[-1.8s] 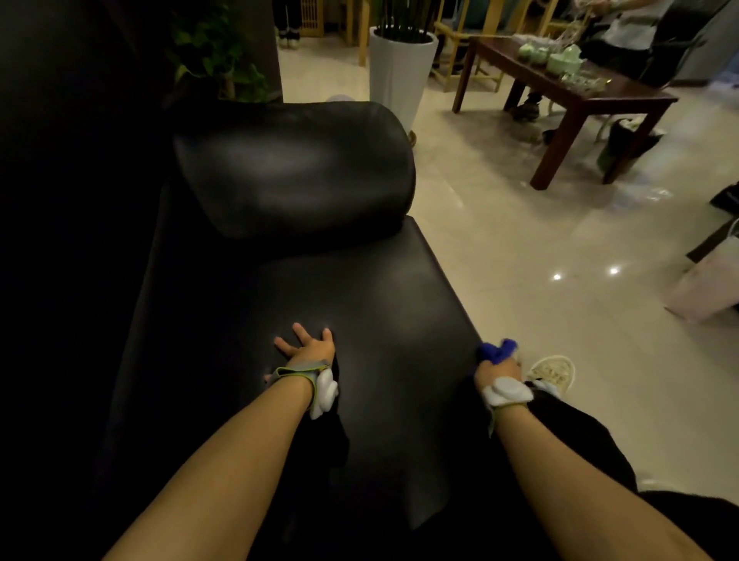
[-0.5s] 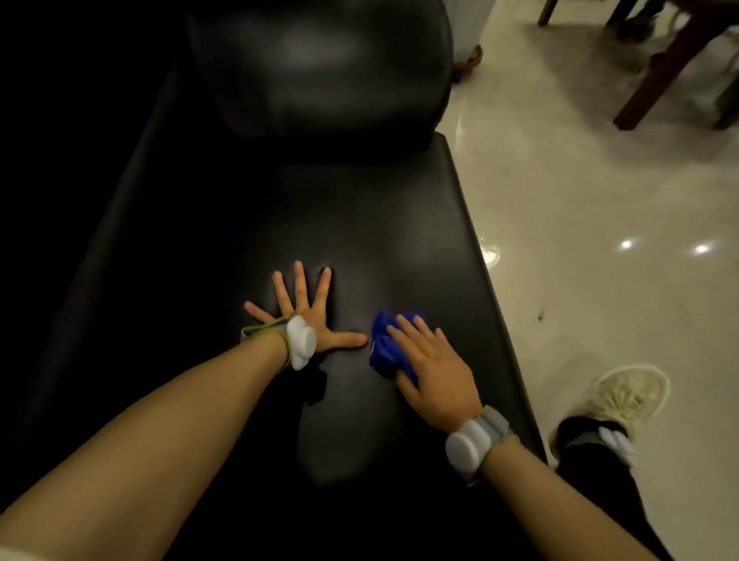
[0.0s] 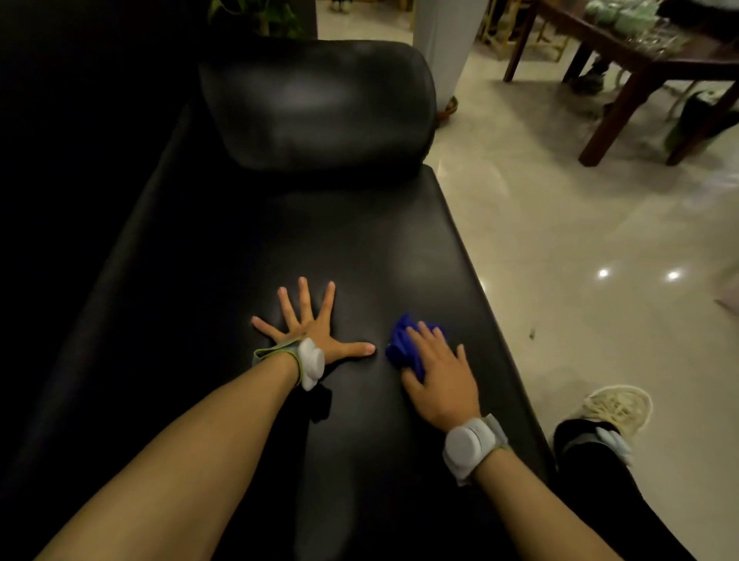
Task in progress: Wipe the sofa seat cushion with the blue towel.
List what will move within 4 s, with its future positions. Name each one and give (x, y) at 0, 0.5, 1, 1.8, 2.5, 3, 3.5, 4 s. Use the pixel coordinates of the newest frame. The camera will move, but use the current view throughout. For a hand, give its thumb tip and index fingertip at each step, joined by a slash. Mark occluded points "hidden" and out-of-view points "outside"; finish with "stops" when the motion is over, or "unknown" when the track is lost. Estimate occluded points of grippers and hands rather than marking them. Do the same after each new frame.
blue towel: (409, 344) (434, 347) (477, 338) (410, 357) (392, 365) (396, 369) (421, 345) (435, 336)
left hand: (375, 348)/(327, 282) (379, 346)/(331, 281) (378, 350)/(333, 286) (378, 349)/(332, 286) (370, 342)/(329, 286) (246, 432)/(278, 336) stops
right hand: (404, 367)/(410, 320) (428, 370)/(440, 324) (474, 353)/(485, 326) (409, 387)/(413, 335) (396, 392)/(393, 340) (395, 397)/(399, 346) (417, 365)/(432, 327) (423, 355)/(444, 320)

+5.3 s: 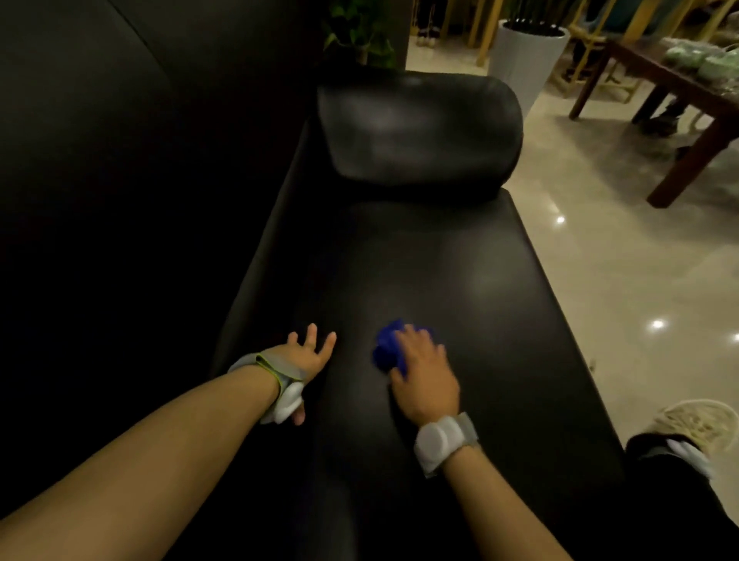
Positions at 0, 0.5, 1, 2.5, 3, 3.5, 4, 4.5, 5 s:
blue towel: (395, 346) (403, 333) (298, 332) (413, 412) (426, 421) (432, 414) (521, 400) (574, 382) (620, 407)
left hand: (290, 419)/(324, 340) (305, 385)/(336, 332) (279, 273)/(293, 262) (342, 432)/(370, 353) (370, 443)/(379, 352) (378, 445)/(379, 357) (435, 430)/(437, 340) (472, 460)/(490, 370) (471, 460)/(490, 369)
right hand: (396, 367)/(399, 323) (397, 354)/(410, 317) (296, 353)/(298, 316) (428, 436)/(412, 386) (440, 450)/(420, 394) (438, 449)/(424, 392) (508, 425)/(520, 380) (559, 402)/(584, 385) (610, 427)/(610, 423)

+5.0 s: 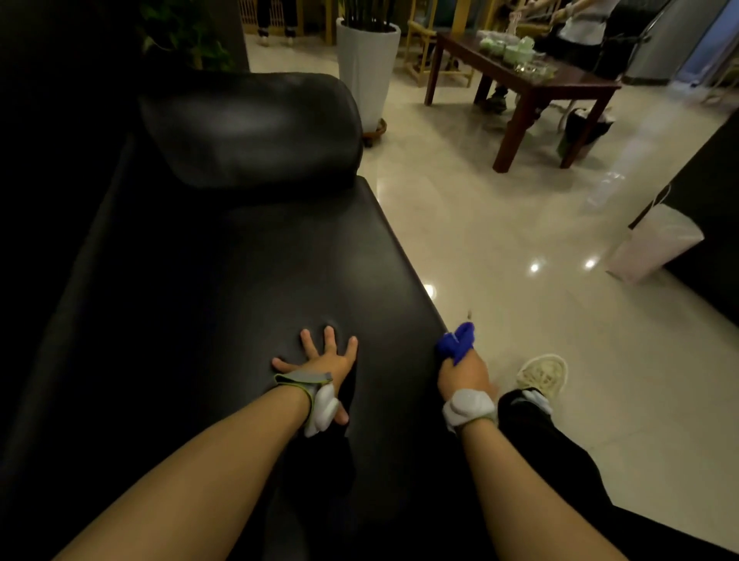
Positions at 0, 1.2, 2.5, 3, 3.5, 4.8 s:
blue towel: (457, 342) (319, 375) (387, 420) (350, 438) (394, 436) (283, 504)
left hand: (346, 426)/(354, 341) (289, 465)/(206, 402) (283, 466)/(200, 402) (283, 463)/(200, 401) (212, 558)/(219, 420) outside/(223, 435)
right hand: (451, 360)/(454, 357) (322, 409)/(313, 368) (386, 449)/(379, 405) (349, 472)/(335, 422) (379, 468)/(385, 417) (282, 551)/(265, 486)

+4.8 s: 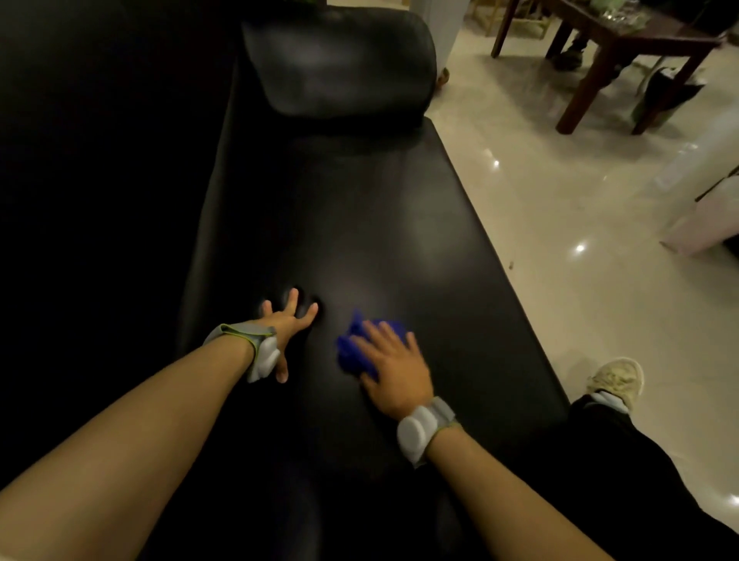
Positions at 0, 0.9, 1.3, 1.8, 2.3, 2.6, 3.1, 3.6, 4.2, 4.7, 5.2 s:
blue towel: (365, 346) (303, 372) (270, 383) (259, 360) (274, 373) (297, 430) (343, 426) (371, 405) (422, 378) (455, 342) (431, 339)
left hand: (278, 384)/(312, 305) (216, 288)/(228, 270) (239, 293)/(246, 289) (232, 295)/(234, 280) (252, 312)/(290, 288) (295, 360)/(321, 310) (340, 338)/(332, 319) (343, 346)/(323, 323) (348, 362)/(324, 331) (403, 328)/(363, 289) (406, 322)/(360, 287)
right hand: (363, 375)/(352, 332) (316, 402)/(294, 363) (277, 415)/(256, 385) (267, 392)/(249, 358) (262, 414)/(255, 373) (315, 465)/(290, 423) (364, 459)/(331, 417) (391, 436)/(363, 388) (429, 409)/(416, 360) (468, 373)/(449, 330) (448, 365)/(422, 326)

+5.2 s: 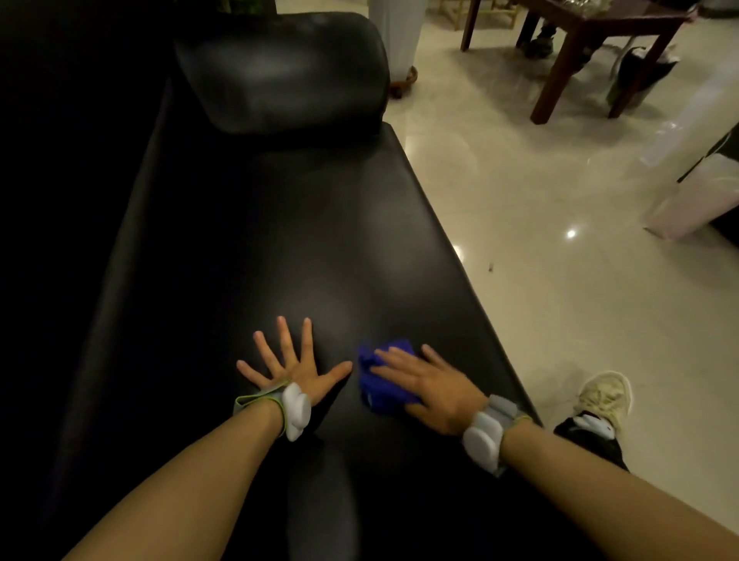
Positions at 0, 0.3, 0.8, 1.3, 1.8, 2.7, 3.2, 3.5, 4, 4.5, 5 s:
blue towel: (386, 375) (466, 311) (515, 355) (462, 364) (396, 438) (380, 377) (340, 321) (331, 317) (296, 353) (222, 492) outside
left hand: (353, 360)/(305, 321) (354, 361)/(305, 322) (356, 361)/(310, 324) (352, 359)/(305, 321) (353, 366)/(309, 326) (296, 390)/(254, 373) (301, 404)/(255, 385) (301, 398)/(254, 381) outside outside outside
right hand: (406, 402)/(373, 361) (461, 332)/(464, 305) (506, 363)/(514, 349) (460, 395)/(460, 349) (397, 488)/(387, 421) (382, 405)/(371, 363) (348, 353)/(324, 316) (345, 352)/(317, 318) (306, 389)/(284, 352) (253, 507)/(202, 488) outside

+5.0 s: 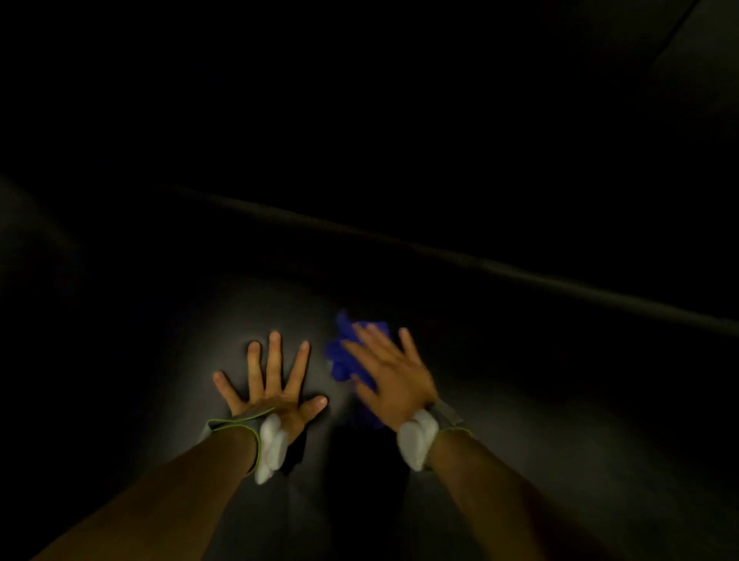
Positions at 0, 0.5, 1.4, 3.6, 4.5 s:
blue towel: (354, 349) (340, 376) (474, 421) outside outside
left hand: (322, 392)/(294, 345) (325, 392)/(296, 341) (263, 451)/(288, 351) outside/(264, 455) outside/(267, 456)
right hand: (358, 375)/(348, 335) (341, 415)/(334, 368) (437, 433)/(470, 411) outside/(283, 554) outside

